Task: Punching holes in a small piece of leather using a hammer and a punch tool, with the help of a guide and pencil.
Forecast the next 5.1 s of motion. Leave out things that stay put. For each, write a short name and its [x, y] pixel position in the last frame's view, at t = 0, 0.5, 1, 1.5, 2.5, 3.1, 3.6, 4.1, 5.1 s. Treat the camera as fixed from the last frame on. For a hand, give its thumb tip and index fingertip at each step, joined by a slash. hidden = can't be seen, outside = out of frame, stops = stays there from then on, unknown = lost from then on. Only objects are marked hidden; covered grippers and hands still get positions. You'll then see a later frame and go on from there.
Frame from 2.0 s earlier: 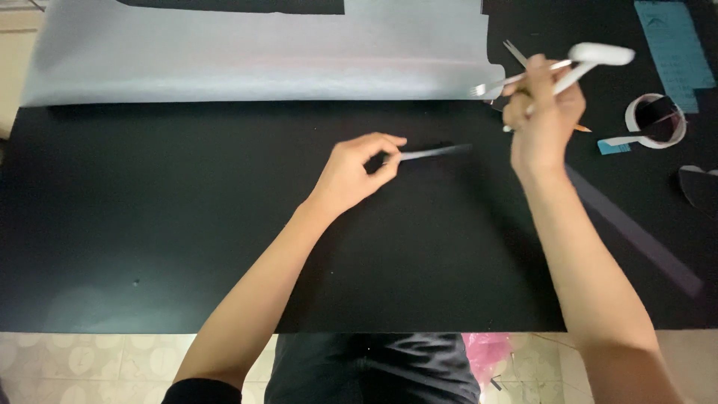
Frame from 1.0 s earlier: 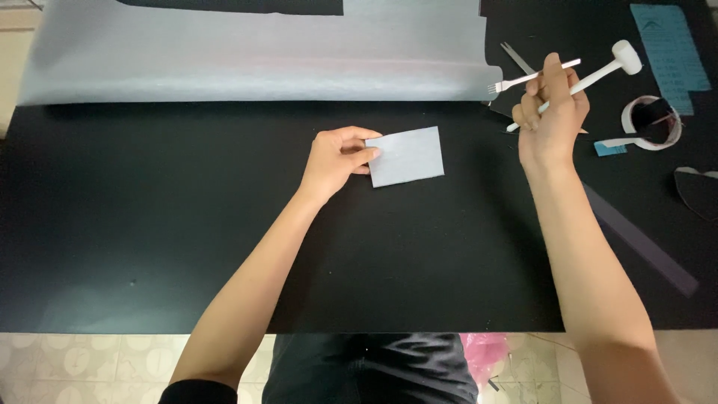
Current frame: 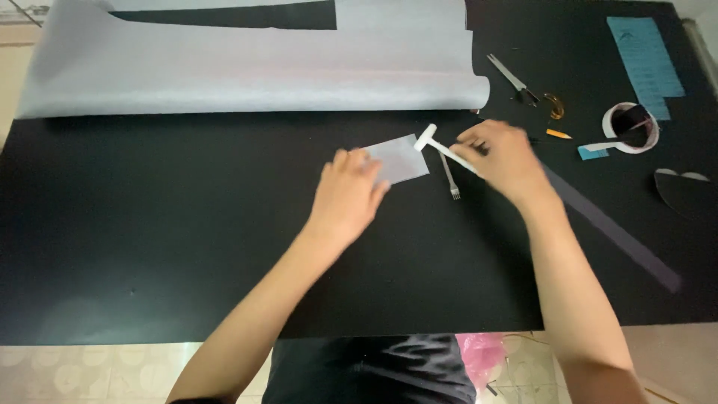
white mallet: [448, 153] [428, 143] stops
small light gray leather rectangle: [395, 160] [381, 179] [381, 179] [381, 179] [392, 127] [391, 124] [391, 125] [392, 126] [386, 154]
black notched guide template: [514, 127] [500, 107] [377, 190] [386, 190] [397, 149] [395, 147] [394, 148] [395, 149] [390, 176]
left hand: [385, 185]/[378, 169] [384, 244]/[370, 207] [354, 204]/[351, 195] [370, 188]/[358, 171] [362, 149]/[364, 142] [358, 148]/[361, 140] [360, 149]/[362, 138] [358, 151]/[360, 142] [368, 157]/[331, 131]
right hand: [455, 151]/[458, 141] [526, 108]/[523, 101] [395, 199]/[398, 202] [416, 169]/[413, 148] [436, 155]/[430, 153] [431, 149]/[423, 154] [429, 150]/[422, 152] [433, 148]/[429, 149] [426, 160]/[426, 156]

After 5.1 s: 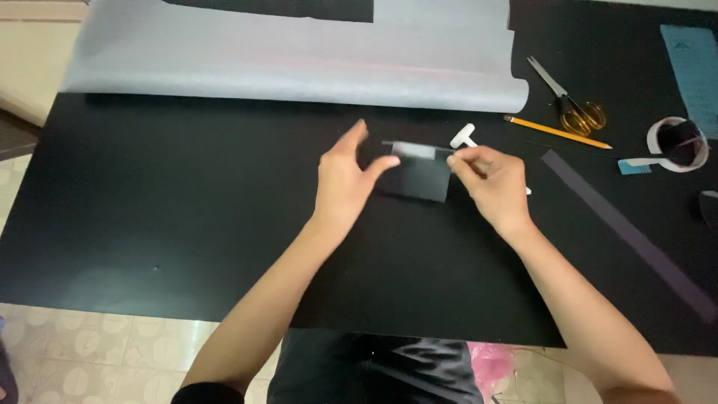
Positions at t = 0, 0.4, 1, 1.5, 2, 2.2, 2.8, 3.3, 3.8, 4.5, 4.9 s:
small light gray leather rectangle: [414, 151] [413, 164] [424, 139] [425, 138] [425, 137] [421, 144] [417, 160] [412, 158] stops
black notched guide template: [416, 174] [423, 185] [423, 160] [423, 159] [423, 160] [418, 165] [416, 179] stops
yellow pencil: [558, 132] [558, 132] [558, 132] [558, 132] [558, 132] [558, 132] [558, 132] [558, 132] [558, 132] [576, 122] [456, 131]
left hand: [396, 153]/[359, 123] [440, 216]/[414, 174] [387, 160]/[384, 143] [385, 158]/[382, 146] [386, 159]/[382, 147] [386, 161]/[385, 151] [436, 219]/[422, 173] [437, 221]/[432, 176] stops
right hand: [454, 161]/[454, 157] [452, 166]/[450, 163] [472, 146]/[466, 147] [466, 145]/[463, 149] [466, 144]/[465, 148] [459, 151]/[461, 151] [448, 164]/[455, 159] [449, 163]/[453, 155] [541, 119]/[539, 108] [528, 93]/[551, 100] [408, 115]/[418, 134]

